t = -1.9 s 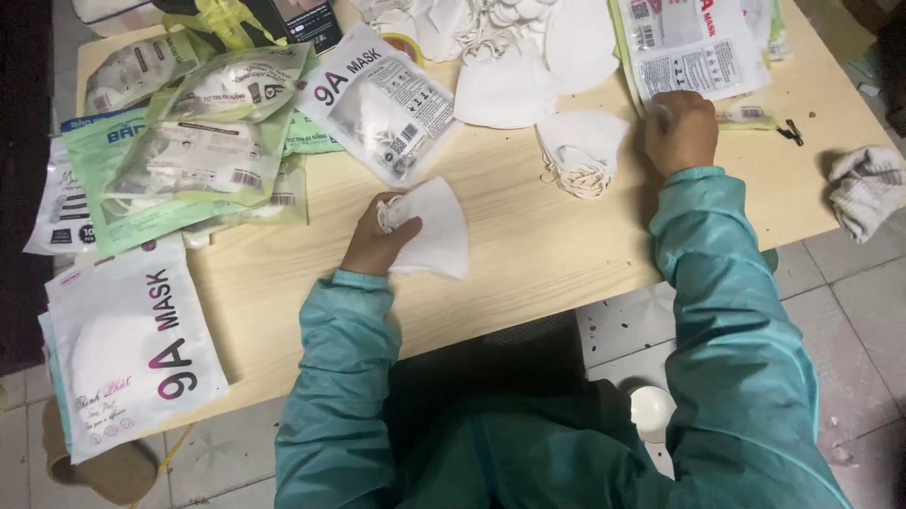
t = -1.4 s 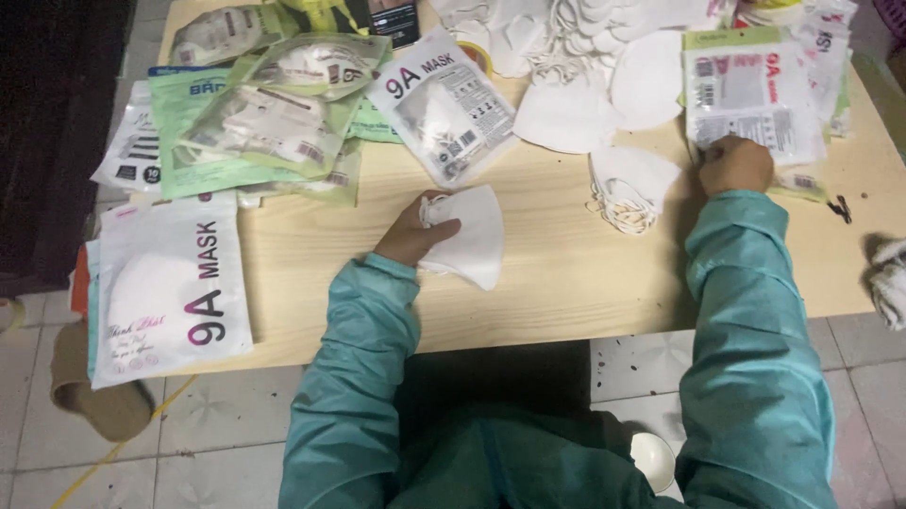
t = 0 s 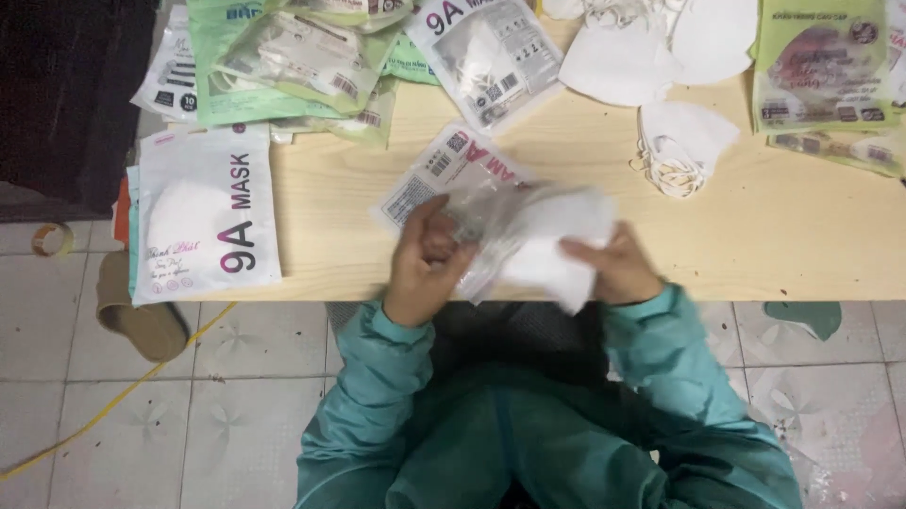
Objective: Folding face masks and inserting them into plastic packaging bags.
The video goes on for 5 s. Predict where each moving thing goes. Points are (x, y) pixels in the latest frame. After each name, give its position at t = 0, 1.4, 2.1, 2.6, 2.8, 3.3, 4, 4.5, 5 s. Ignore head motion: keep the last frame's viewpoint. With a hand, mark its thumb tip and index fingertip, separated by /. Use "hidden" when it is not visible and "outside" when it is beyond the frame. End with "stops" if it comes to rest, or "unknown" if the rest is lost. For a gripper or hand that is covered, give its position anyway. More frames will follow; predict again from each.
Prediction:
stack of folded white masks: (558, 246) (505, 236) (453, 216) (441, 240) (345, 162) (250, 9) (260, 4) stops
plastic bag with red 9A MASK lettering: (456, 198) (426, 211) (443, 243) (451, 268) (380, 185) (285, 26) (295, 32) stops
white face mask: hidden hidden hidden hidden hidden (617, 58) (613, 58) (606, 58) (525, 159)
left hand: (472, 248)/(441, 203) (465, 239)/(464, 229) (519, 284)/(524, 276) (423, 274)/(417, 254) (341, 197)/(302, 168) (318, 79)/(214, 59) (506, 142)/(505, 123) (497, 132)/(494, 114) (487, 131)/(498, 121)
right hand: (556, 245)/(560, 219) (502, 233)/(508, 217) (476, 249)/(497, 246) (467, 233)/(463, 200) (512, 192)/(504, 167) (611, 116)/(610, 93) (609, 103)/(618, 92) (641, 69)/(634, 61) (569, 108)/(571, 96)

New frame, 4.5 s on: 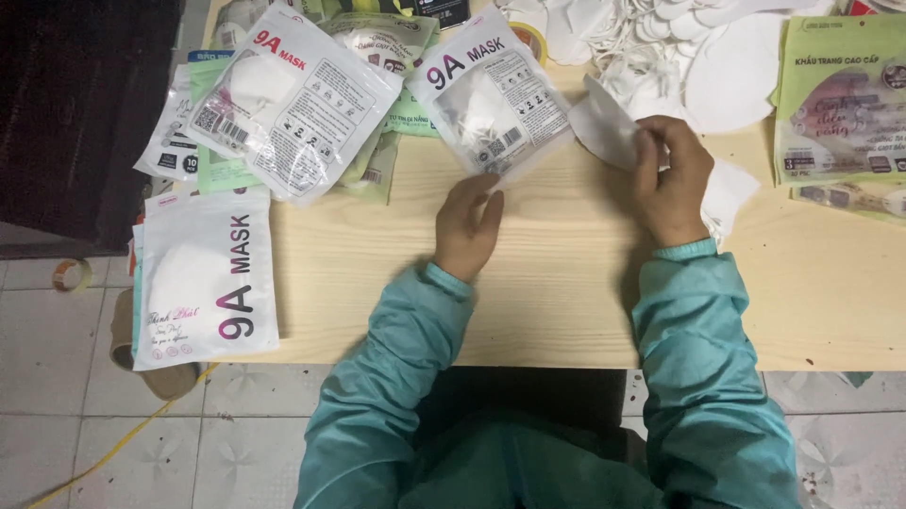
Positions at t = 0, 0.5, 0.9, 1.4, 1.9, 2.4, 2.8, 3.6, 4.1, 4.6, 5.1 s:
white face mask: (609, 124) (526, 221) (528, 226) (529, 226) (527, 227) (525, 224) (494, 214) hidden hidden hidden hidden
white face mask: hidden (624, 115) (624, 115) (624, 115) (622, 107) (631, 109) (551, 214) (521, 228) (525, 220) stops
left hand: (497, 195)/(494, 176) (487, 192)/(499, 180) (495, 197)/(504, 185) (495, 196)/(505, 190) (492, 198)/(503, 192) (491, 199)/(504, 193) (482, 191)/(492, 184) (495, 198)/(504, 191) (488, 192)/(499, 185) (491, 190)/(501, 184) (489, 193)/(498, 195)
right hand: (646, 134)/(638, 126) (572, 168)/(574, 155) (603, 150)/(600, 137) (599, 151)/(602, 135) (600, 145)/(604, 131) (661, 121)/(657, 121) (559, 187)/(559, 185) (514, 195)/(520, 204) (592, 153)/(598, 129) (597, 148)/(600, 135) (578, 165)/(607, 135)

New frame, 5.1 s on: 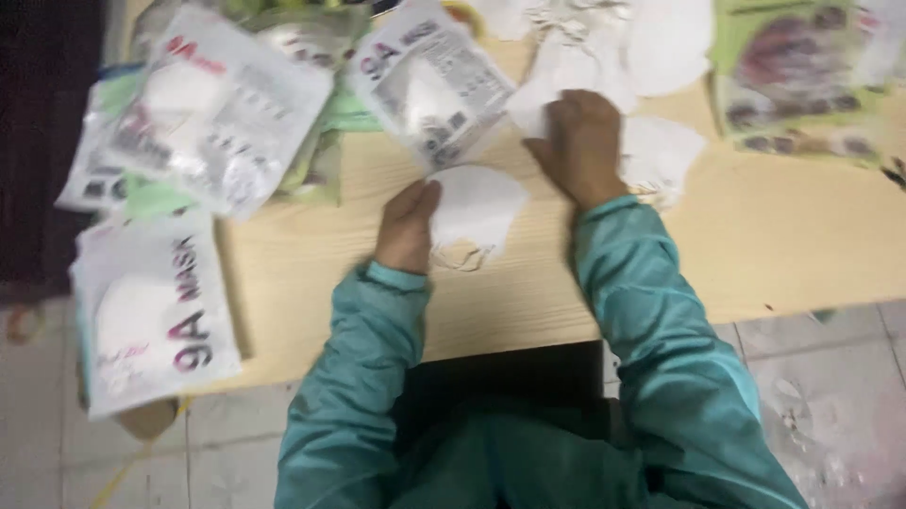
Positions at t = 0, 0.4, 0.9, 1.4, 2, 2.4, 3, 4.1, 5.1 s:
white face mask: (477, 206) (472, 209) (476, 209) (465, 202) (443, 216) hidden hidden hidden hidden
white face mask: (549, 91) (549, 91) (554, 101) (556, 144) (488, 170) (463, 200) (459, 199) hidden hidden
white face mask: hidden hidden hidden hidden (571, 86) (571, 86) (571, 86) (488, 213) (482, 213)
left hand: (437, 185)/(447, 186) (429, 191)/(440, 184) (435, 190)/(443, 186) (427, 185)/(439, 183) (425, 187)/(434, 180) (415, 182)/(426, 171) (424, 186)/(434, 173) (429, 184)/(442, 172) (442, 193)/(456, 179)
right hand: (525, 145)/(548, 110) (553, 114)/(552, 100) (563, 137)/(554, 113) (555, 147)/(556, 130) (516, 139)/(506, 140) (476, 179)/(470, 166) (536, 130)/(532, 117) (487, 177)/(478, 166) (552, 111)/(550, 97)

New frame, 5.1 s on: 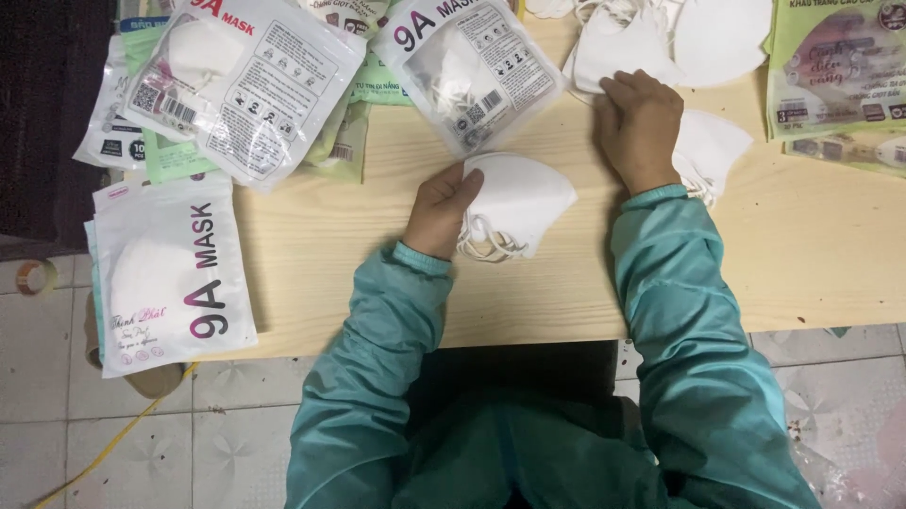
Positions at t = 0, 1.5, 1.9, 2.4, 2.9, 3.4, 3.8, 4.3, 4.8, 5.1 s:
white face mask: (518, 198) (481, 184) hidden hidden hidden hidden hidden hidden hidden hidden
white face mask: (620, 54) (548, 200) (515, 205) (515, 198) (503, 198) hidden hidden hidden hidden hidden
white face mask: hidden (624, 65) (624, 65) (620, 54) (585, 125) (523, 210) (522, 203) stops
left hand: (480, 173)/(495, 160) (463, 165)/(475, 153) (474, 164)/(491, 153) (476, 172)/(491, 156) (470, 169)/(483, 157) (477, 168)/(491, 155) (481, 170)/(489, 155) (481, 176)/(496, 163) stops
right hand: (600, 96)/(599, 81) (545, 145)/(535, 134) (513, 163)/(510, 156) (590, 109)/(595, 84) (632, 80)/(627, 78) (512, 170)/(511, 159) (557, 116)/(556, 107) (605, 95)/(602, 84) (608, 90)/(606, 84) (619, 86)/(611, 83)

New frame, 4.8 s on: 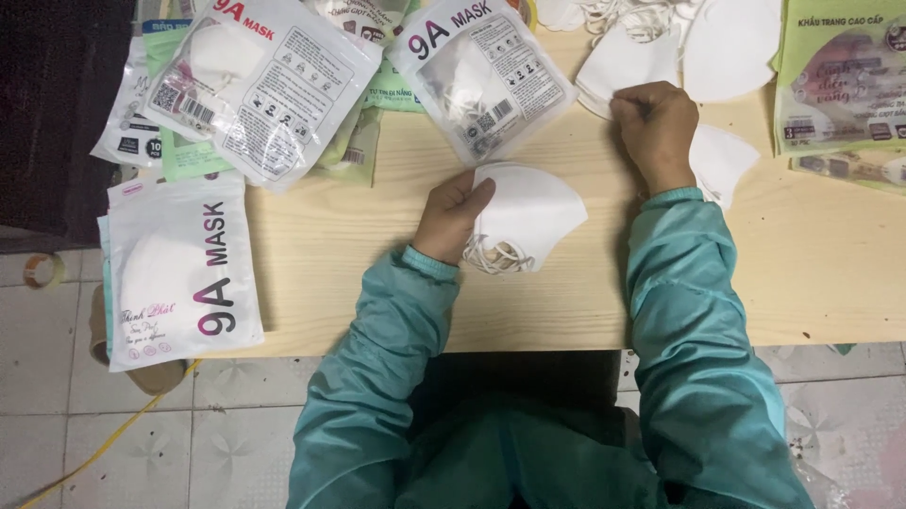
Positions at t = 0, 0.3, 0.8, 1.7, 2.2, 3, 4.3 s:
white face mask: (628, 64) (632, 61) (635, 80) (523, 208) (507, 206) (528, 207) (528, 207)
left hand: (492, 183)/(504, 171) (492, 183)/(505, 170) (485, 180)/(497, 166) (481, 173)/(491, 161) (476, 167)/(486, 158) (485, 178)/(490, 163) (487, 183)/(495, 166)
right hand: (617, 102)/(615, 96) (628, 99)/(620, 95) (706, 69)/(696, 63) (524, 174)/(527, 154) (515, 171)/(518, 160) (572, 127)/(570, 117) (631, 102)/(624, 99)

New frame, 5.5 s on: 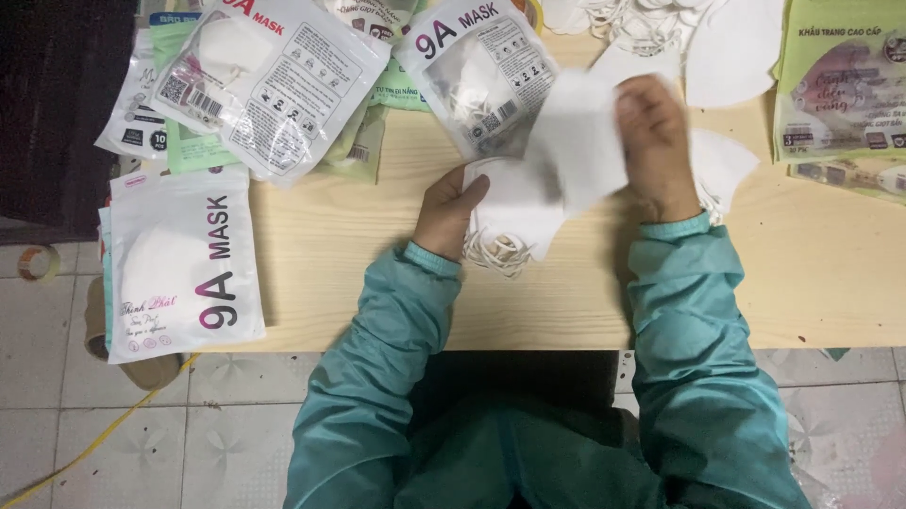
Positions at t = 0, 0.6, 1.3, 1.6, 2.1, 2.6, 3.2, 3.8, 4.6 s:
white face mask: (580, 139) (514, 201) (526, 200) (528, 201) (529, 201) (527, 202) hidden hidden hidden
white face mask: hidden (628, 80) (628, 80) (629, 75) (629, 74) (617, 97) (532, 205) (516, 203) (491, 192)
left hand: (486, 179)/(494, 163) (490, 174)/(493, 161) (489, 184)/(494, 165) (491, 184)/(495, 164) (491, 184)/(495, 164) (490, 185)/(496, 165) (483, 174)/(488, 161) (485, 177)/(488, 163) (456, 174)/(434, 141)
right hand: (619, 97)/(621, 98) (515, 175)/(525, 159) (621, 112)/(619, 105) (621, 111)/(619, 105) (625, 107)/(621, 108) (686, 82)/(676, 74) (532, 171)/(538, 151) (535, 160)/(532, 148) (520, 227)/(523, 130)

